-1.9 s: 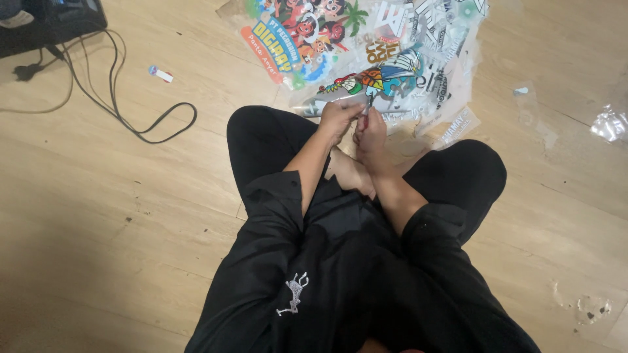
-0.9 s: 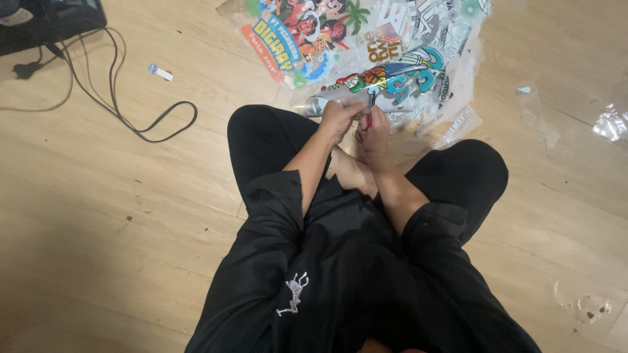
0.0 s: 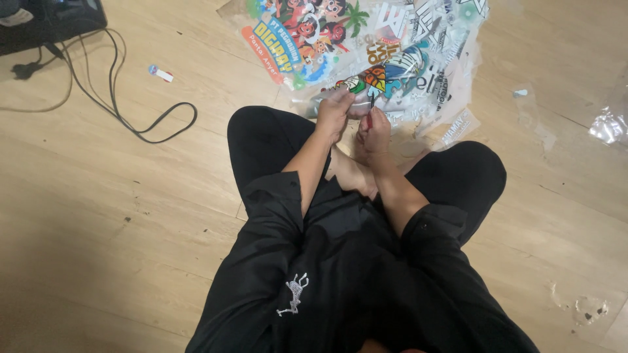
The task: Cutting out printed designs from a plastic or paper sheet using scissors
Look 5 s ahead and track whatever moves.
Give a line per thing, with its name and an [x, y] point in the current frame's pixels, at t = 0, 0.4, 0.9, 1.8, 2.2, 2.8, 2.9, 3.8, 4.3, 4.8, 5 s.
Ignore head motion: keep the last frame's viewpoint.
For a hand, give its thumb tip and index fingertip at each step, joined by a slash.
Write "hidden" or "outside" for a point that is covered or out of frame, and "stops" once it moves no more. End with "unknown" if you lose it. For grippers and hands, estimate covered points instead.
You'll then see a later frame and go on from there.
right hand: [379, 102]/[367, 125] [379, 103]/[367, 125] [381, 105]/[372, 121] [371, 110]/[359, 120] stops

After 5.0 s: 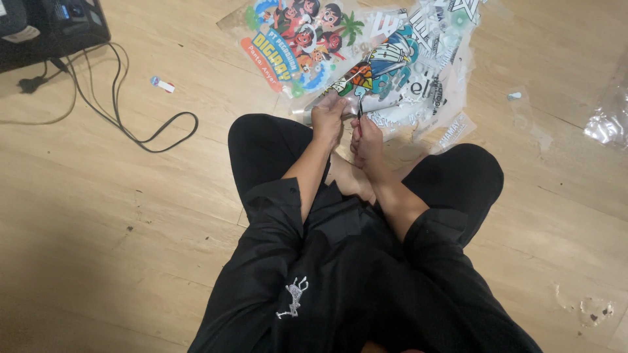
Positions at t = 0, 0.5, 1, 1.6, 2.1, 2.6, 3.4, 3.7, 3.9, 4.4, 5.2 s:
clear plastic sheet with colorful orange and teal print: [369, 73] [371, 75] [374, 74] [374, 76] [374, 76] [375, 76] [376, 77] [375, 78] [373, 79] [377, 96] [375, 96]
right hand: [367, 116]/[354, 124] [369, 115]/[357, 122] [368, 115]/[357, 121] [368, 114]/[356, 120] [369, 112]/[358, 122] [369, 114]/[357, 121] [370, 113]/[359, 120] [370, 111]/[358, 123] [366, 116]/[356, 127] [370, 130]/[370, 138] [370, 122]/[367, 133]

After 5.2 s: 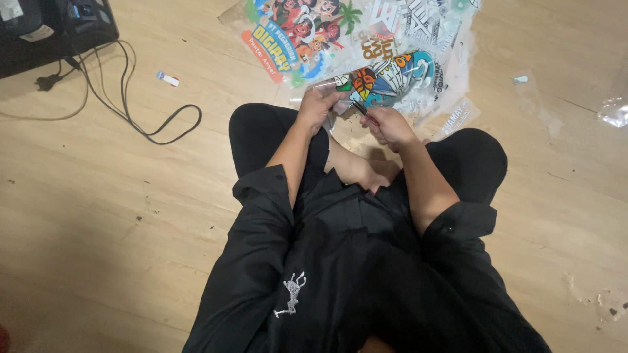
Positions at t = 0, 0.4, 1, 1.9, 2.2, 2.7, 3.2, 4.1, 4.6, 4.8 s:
clear plastic sheet with colorful orange and teal print: [374, 82] [373, 83] [373, 83] [375, 85] [375, 88] [375, 88] [374, 87] [371, 73] stops
right hand: [368, 108]/[365, 121] [368, 108]/[364, 120] [370, 106]/[366, 119] [369, 108]/[366, 120] [368, 110]/[364, 122] [368, 110]/[363, 119] [368, 109]/[363, 118] [358, 118]/[360, 118] [371, 103]/[359, 114] [370, 103]/[358, 114]

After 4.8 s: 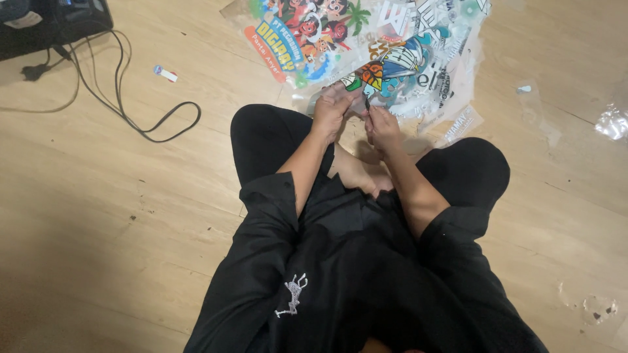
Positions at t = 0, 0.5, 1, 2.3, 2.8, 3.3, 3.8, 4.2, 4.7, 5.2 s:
left hand: [350, 96]/[345, 84] [352, 98]/[347, 84] [355, 101]/[347, 86] [356, 103]/[347, 93] [355, 106]/[345, 90] [355, 105]/[344, 89] [355, 105]/[344, 90] [355, 105]/[347, 89] [360, 108]/[349, 94] [360, 109]/[353, 96]
right hand: [375, 107]/[363, 118] [363, 120]/[362, 122] [372, 108]/[363, 127] [371, 110]/[363, 124] [372, 110]/[363, 127] [369, 114]/[361, 131] [371, 116]/[361, 132] [372, 115]/[361, 127] stops

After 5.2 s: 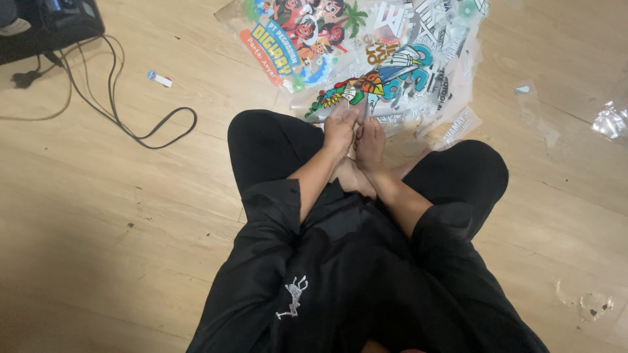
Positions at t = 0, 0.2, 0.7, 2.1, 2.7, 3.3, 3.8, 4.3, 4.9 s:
red-handled scissors: [365, 118] [365, 118] [366, 117] [363, 120] [365, 117] [365, 116] [365, 116] [367, 114] [376, 108]
left hand: [356, 111]/[349, 98] [356, 112]/[349, 98] [356, 113]/[348, 97] [349, 106]/[344, 94] [350, 108]/[344, 94] [352, 108]/[345, 94] [351, 107]/[343, 93] [355, 107]/[353, 105] [346, 98]/[342, 101]

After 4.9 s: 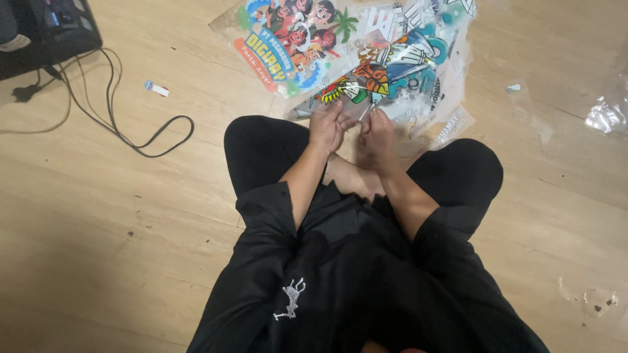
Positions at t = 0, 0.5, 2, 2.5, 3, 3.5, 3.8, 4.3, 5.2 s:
red-handled scissors: [371, 110] [371, 118] [370, 121] [369, 123] [371, 121] [375, 116] [376, 115] [371, 113] [364, 116]
clear plastic sheet with colorful orange and teal print: [378, 76] [379, 80] [382, 86] [382, 85] [382, 85] [381, 85] [380, 82] [375, 79] [368, 88]
left hand: [341, 101]/[337, 104] [344, 105]/[343, 102] [344, 107]/[343, 107] [348, 110]/[344, 108] [347, 110]/[344, 108] [347, 109]/[344, 110] [343, 104]/[342, 106] [336, 102]/[336, 105] [328, 96]/[328, 91]

